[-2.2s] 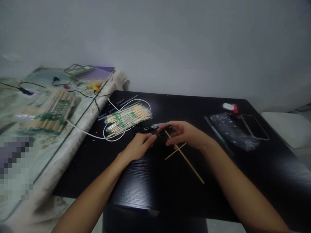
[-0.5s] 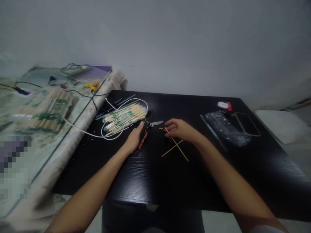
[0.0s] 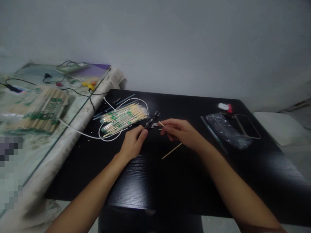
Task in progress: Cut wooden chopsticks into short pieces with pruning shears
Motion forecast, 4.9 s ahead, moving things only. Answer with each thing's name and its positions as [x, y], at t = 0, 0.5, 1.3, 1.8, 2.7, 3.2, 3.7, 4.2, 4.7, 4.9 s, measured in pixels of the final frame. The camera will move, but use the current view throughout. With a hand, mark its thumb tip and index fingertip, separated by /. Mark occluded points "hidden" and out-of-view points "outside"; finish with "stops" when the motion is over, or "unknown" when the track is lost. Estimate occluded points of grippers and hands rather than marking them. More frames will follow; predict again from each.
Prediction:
left hand: [145, 129]/[144, 138] [150, 132]/[141, 127] [150, 132]/[142, 126] [147, 129]/[138, 123] [151, 133]/[143, 126] [149, 130]/[142, 127] [152, 134]/[147, 131] [152, 134]/[147, 134] stops
right hand: [163, 128]/[157, 125] [160, 127]/[158, 123] [160, 128]/[156, 128] [161, 128]/[156, 128] [162, 129]/[157, 129] [161, 128]/[158, 127] [163, 128]/[160, 130] stops

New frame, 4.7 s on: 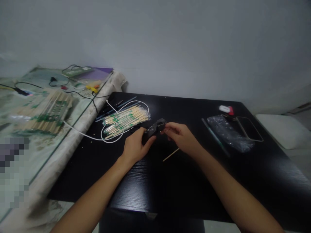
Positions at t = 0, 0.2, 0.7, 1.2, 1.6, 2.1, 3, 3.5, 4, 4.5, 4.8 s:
black pruning shears: [153, 130] [153, 130] [153, 130] [153, 131] [153, 129] [152, 130] [147, 124] [148, 126] [150, 127] [153, 127] [152, 128]
wooden chopstick: [173, 133] [173, 134] [172, 134] [173, 134] [174, 134] [175, 134] [181, 134] [173, 138] [168, 136] stops
short wooden chopstick piece: hidden hidden hidden hidden hidden hidden [162, 132] [162, 131] [162, 131] [198, 134] [200, 135]
left hand: [153, 137]/[148, 136] [154, 137]/[148, 136] [154, 136]/[148, 136] [154, 137]/[148, 136] [153, 136]/[148, 137] [153, 137]/[148, 136] [148, 130]/[145, 136] [150, 132]/[148, 135] [152, 133]/[149, 136] [153, 134]/[151, 135] [154, 136]/[151, 136]
right hand: [164, 130]/[162, 133] [164, 130]/[161, 132] [163, 131]/[161, 133] [162, 131]/[160, 131] [163, 131]/[160, 130] [162, 131]/[160, 131] [174, 133]/[170, 133] [164, 138]/[160, 139] [162, 131]/[162, 132] [200, 133]/[197, 132] [194, 140]/[190, 137]

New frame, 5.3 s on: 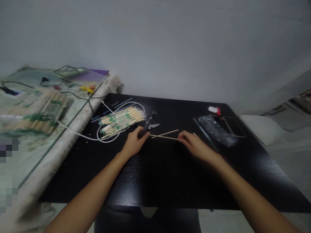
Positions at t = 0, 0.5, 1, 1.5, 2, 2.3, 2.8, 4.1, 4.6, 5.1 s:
black pruning shears: [146, 126] [141, 122] [143, 125] [148, 127] stops
wooden chopstick: [173, 138] [173, 130] [164, 126] [167, 125] [166, 125] stops
left hand: [149, 133]/[146, 135] [146, 129]/[142, 134] [146, 131]/[145, 130] [148, 134]/[146, 131] [149, 134]/[146, 132] [149, 134]/[147, 132] [149, 134]/[146, 134] [145, 135]/[145, 132] [145, 135]/[145, 134] [143, 137]/[144, 135]
right hand: [179, 138]/[179, 141] [172, 110]/[171, 111] [154, 122]/[153, 123] [157, 122]/[158, 128] [157, 122]/[158, 128] [157, 122]/[157, 129] [156, 122]/[158, 130] [156, 123]/[157, 125] [156, 123]/[157, 128] [156, 123]/[156, 128]

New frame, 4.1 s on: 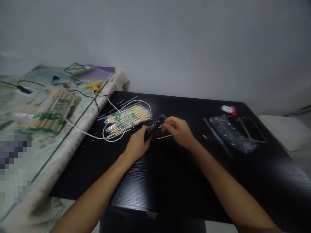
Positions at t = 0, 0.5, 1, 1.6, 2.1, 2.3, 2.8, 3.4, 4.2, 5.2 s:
wooden chopstick: [174, 128] [174, 129] [173, 130] [173, 128] [174, 128] [179, 128] [182, 133] [180, 129] [175, 129] [175, 129]
right hand: [162, 124]/[163, 126] [163, 124]/[163, 129] [162, 124]/[163, 128] [163, 123]/[163, 129] [164, 122]/[163, 126] [166, 123]/[165, 123] [167, 129]/[159, 125] [170, 121]/[164, 120] [164, 126]/[163, 132] [164, 125]/[163, 132]

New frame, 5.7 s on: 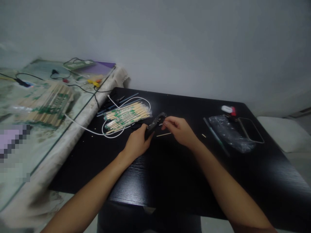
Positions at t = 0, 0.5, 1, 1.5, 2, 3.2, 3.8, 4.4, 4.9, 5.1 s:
black pruning shears: [153, 126] [153, 126] [153, 126] [152, 127] [151, 124] [146, 122] [131, 115] [132, 114] [151, 92] [160, 74]
wooden chopstick: [169, 133] [169, 133] [169, 133] [169, 133] [169, 133] [169, 133] [169, 133] [170, 138] [173, 127] [179, 119]
wooden chopstick: [174, 127] [175, 126] [175, 126] [174, 127] [173, 127] [167, 133] [162, 130] [159, 132] [171, 122] [173, 115]
left hand: [152, 132]/[149, 133] [153, 133]/[151, 134] [153, 133]/[151, 134] [151, 133]/[149, 135] [154, 132]/[153, 134] [156, 129]/[155, 135] [145, 121]/[140, 125] [147, 122]/[142, 125] [164, 108]/[157, 109] [170, 99]/[162, 100]
right hand: [164, 123]/[163, 129] [164, 122]/[163, 128] [164, 122]/[163, 129] [163, 122]/[162, 128] [162, 122]/[159, 123] [170, 115]/[171, 112] [176, 132]/[177, 130] [170, 136]/[167, 138] [171, 127]/[168, 130] [170, 121]/[165, 122]

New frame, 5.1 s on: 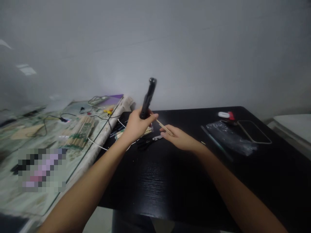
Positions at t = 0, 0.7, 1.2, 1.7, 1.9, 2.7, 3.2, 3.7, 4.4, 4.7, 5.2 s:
black pruning shears: [147, 102] [161, 117] [157, 117] [163, 119] [163, 119] [160, 123] [147, 127] [155, 133] stops
wooden chopstick: [166, 129] [164, 135] [164, 138] [165, 138] [165, 138] [164, 138] [164, 138] [164, 139] [164, 139] [164, 139] [180, 138]
wooden chopstick: [164, 127] [163, 134] [163, 137] [164, 136] [165, 136] [164, 137] [163, 137] [163, 137] [164, 137] [164, 137] [176, 140]
left hand: [157, 116]/[152, 118] [160, 127]/[158, 126] [163, 129]/[159, 129] [165, 129]/[163, 130] [165, 130]/[163, 130] [166, 133]/[162, 134] [148, 134]/[146, 131] [147, 139]/[150, 127] [142, 139]/[147, 135] [143, 138]/[147, 133] [158, 138]/[156, 138]
right hand: [163, 133]/[161, 134] [161, 133]/[157, 130] [160, 138]/[155, 134] [162, 140]/[160, 140] [162, 140]/[160, 140] [162, 140]/[159, 140] [161, 139]/[158, 140] [161, 139]/[158, 140] [161, 138]/[159, 140] [161, 138]/[159, 139] [180, 140]/[179, 139]

